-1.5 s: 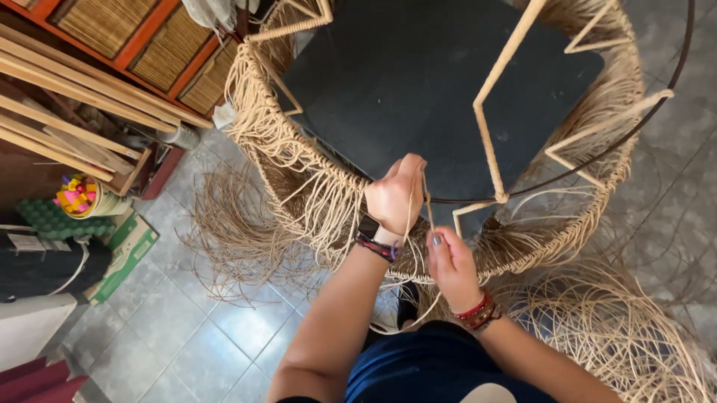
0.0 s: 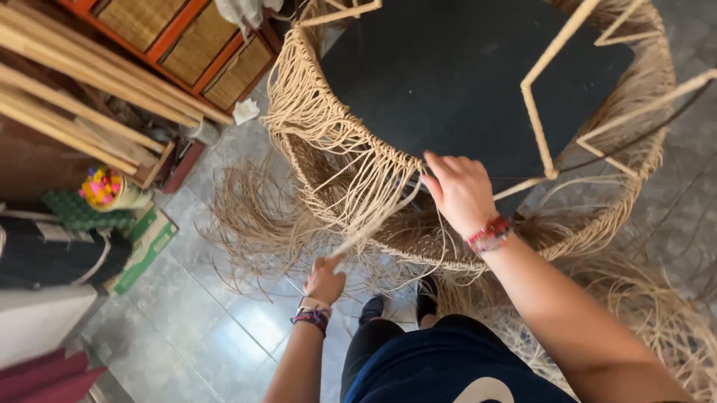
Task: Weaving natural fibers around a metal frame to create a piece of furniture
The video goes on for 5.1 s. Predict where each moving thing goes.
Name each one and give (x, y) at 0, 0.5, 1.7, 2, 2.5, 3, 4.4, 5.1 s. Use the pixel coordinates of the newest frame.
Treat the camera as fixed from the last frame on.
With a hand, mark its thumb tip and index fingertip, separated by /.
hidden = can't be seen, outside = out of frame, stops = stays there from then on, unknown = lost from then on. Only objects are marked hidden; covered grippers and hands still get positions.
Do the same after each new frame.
left hand: (343, 272)/(344, 254) (457, 332)/(460, 326) outside outside outside outside outside outside
right hand: (424, 178)/(426, 159) (479, 358)/(496, 338) outside outside outside outside outside outside

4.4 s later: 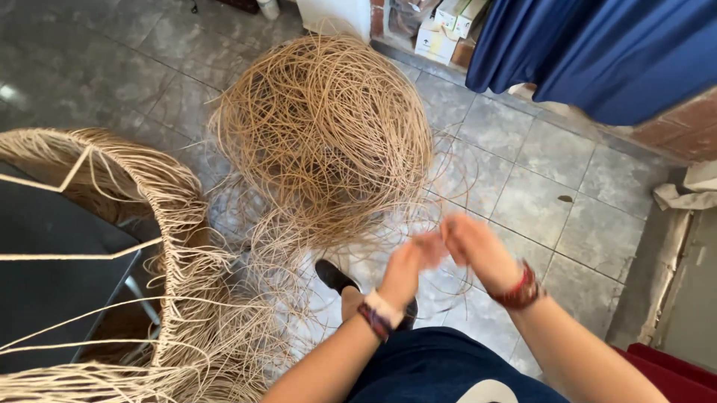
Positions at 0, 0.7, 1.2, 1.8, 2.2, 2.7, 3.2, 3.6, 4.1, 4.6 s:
tan fiber strand: (440, 224) (420, 249) (437, 230) (421, 247) (462, 230) (455, 217) (429, 242) (424, 214) (425, 213) (397, 257)
left hand: (426, 245)/(443, 243) (407, 199)/(427, 192) (429, 215)/(451, 210) (419, 214)/(436, 204) (442, 257)/(457, 266) (448, 237)/(455, 217) (400, 180)/(419, 182) (426, 205)/(450, 208) (436, 215)/(463, 217) (478, 288)/(482, 244)
right hand: (453, 232)/(443, 240) (450, 284)/(450, 289) (461, 275)/(457, 289) (455, 275)/(456, 290) (479, 203)/(453, 198) (453, 238)/(438, 243) (450, 275)/(446, 289) (453, 263)/(434, 268) (452, 264)/(433, 271) (472, 265)/(465, 266)

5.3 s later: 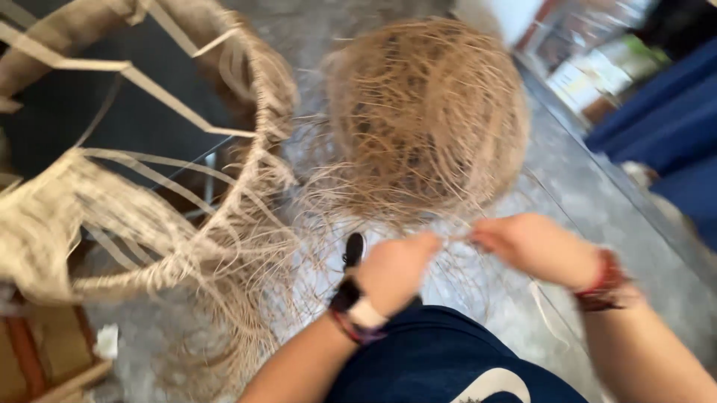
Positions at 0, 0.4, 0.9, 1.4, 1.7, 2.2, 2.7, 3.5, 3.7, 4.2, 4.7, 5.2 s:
tan fiber strand: (454, 238) (233, 286) (246, 190) (174, 165) (165, 240) (173, 219) (152, 158) (65, 116) (110, 148) (136, 112) (145, 109) (140, 118)
left hand: (434, 257)/(432, 242) (365, 231)/(349, 190) (242, 204)/(229, 179) (164, 186)/(170, 197) (187, 150)/(154, 153) (177, 139)/(149, 136) (135, 201)/(138, 202) (127, 118)/(125, 111) (150, 141)/(117, 132) (164, 114)/(165, 112) (131, 110)/(122, 109) (169, 125)/(164, 122)
right hand: (478, 245)/(473, 247) (371, 209)/(375, 206) (253, 184)/(266, 181) (187, 142)/(194, 150) (177, 135)/(180, 145) (178, 129)/(182, 139) (175, 97)/(182, 110) (103, 91)/(86, 94) (123, 120)/(129, 114) (168, 110)/(165, 125) (165, 104)/(162, 109) (151, 111)/(154, 115)

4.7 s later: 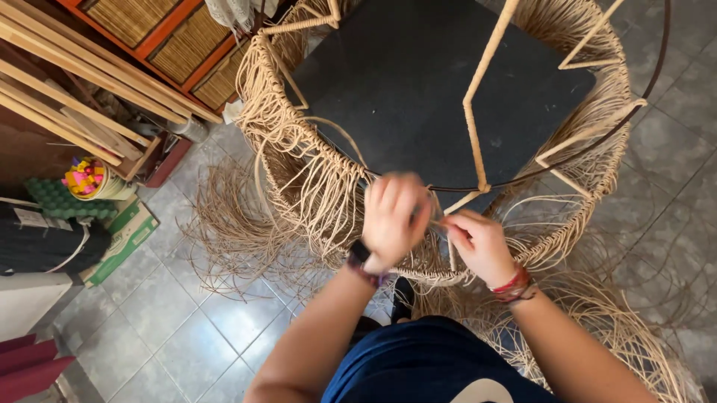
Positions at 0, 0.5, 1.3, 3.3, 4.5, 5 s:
tan fiber strand: (435, 213) (421, 215) (412, 225) (404, 211) (404, 209) (408, 188)
left hand: (428, 203)/(426, 198) (423, 248)/(425, 240) (428, 303)/(432, 307) (404, 246)/(412, 253) (390, 214)/(399, 220) (392, 133)/(394, 136)
right hand: (449, 226)/(443, 222) (433, 229)/(430, 232) (419, 226)/(414, 227) (412, 227)/(407, 226) (406, 232)/(398, 234) (424, 231)/(410, 230)

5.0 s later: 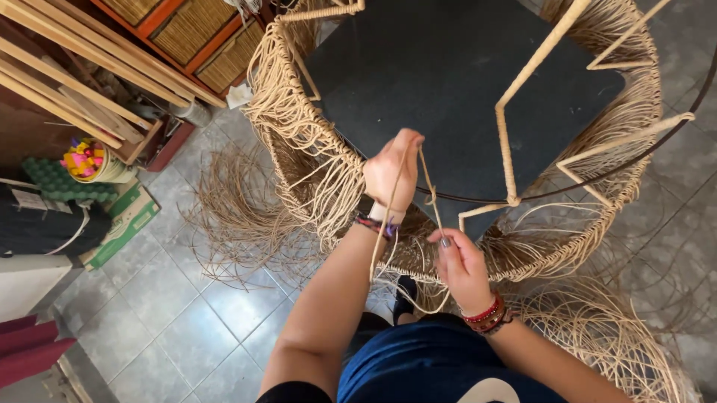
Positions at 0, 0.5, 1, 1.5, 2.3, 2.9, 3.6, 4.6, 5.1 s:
tan fiber strand: (431, 196) (424, 194) (415, 224) (344, 220) hidden hidden hidden hidden hidden
left hand: (418, 137)/(419, 140) (397, 136)/(405, 138) (397, 249)/(406, 272) (287, 264)/(284, 261) outside outside outside outside outside
right hand: (446, 241)/(430, 240) (442, 254)/(428, 257) (449, 216)/(446, 211) (386, 185)/(390, 171) outside outside outside outside outside

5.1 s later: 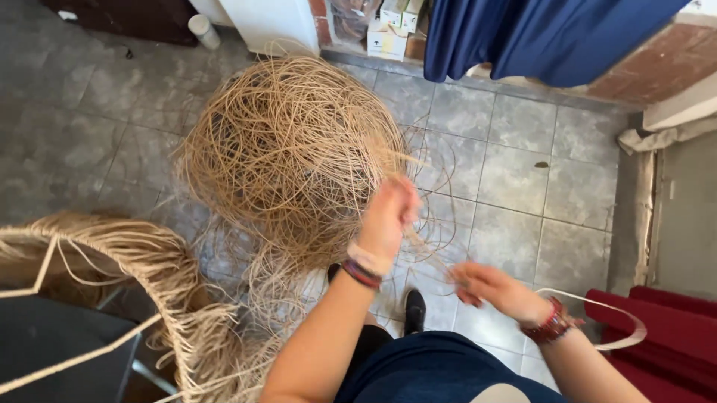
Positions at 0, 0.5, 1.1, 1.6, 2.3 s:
tan fiber strand: (428, 249) (447, 247) (393, 197) (376, 210) (422, 206)
left hand: (403, 191)/(414, 193) (439, 219)/(444, 224) (398, 185)/(408, 191) (350, 149)/(364, 159) (348, 159)/(355, 182)
right hand: (463, 282)/(452, 290) (460, 273)/(459, 284) (433, 245)/(422, 253) (405, 235)/(399, 244) (397, 218)/(377, 227)

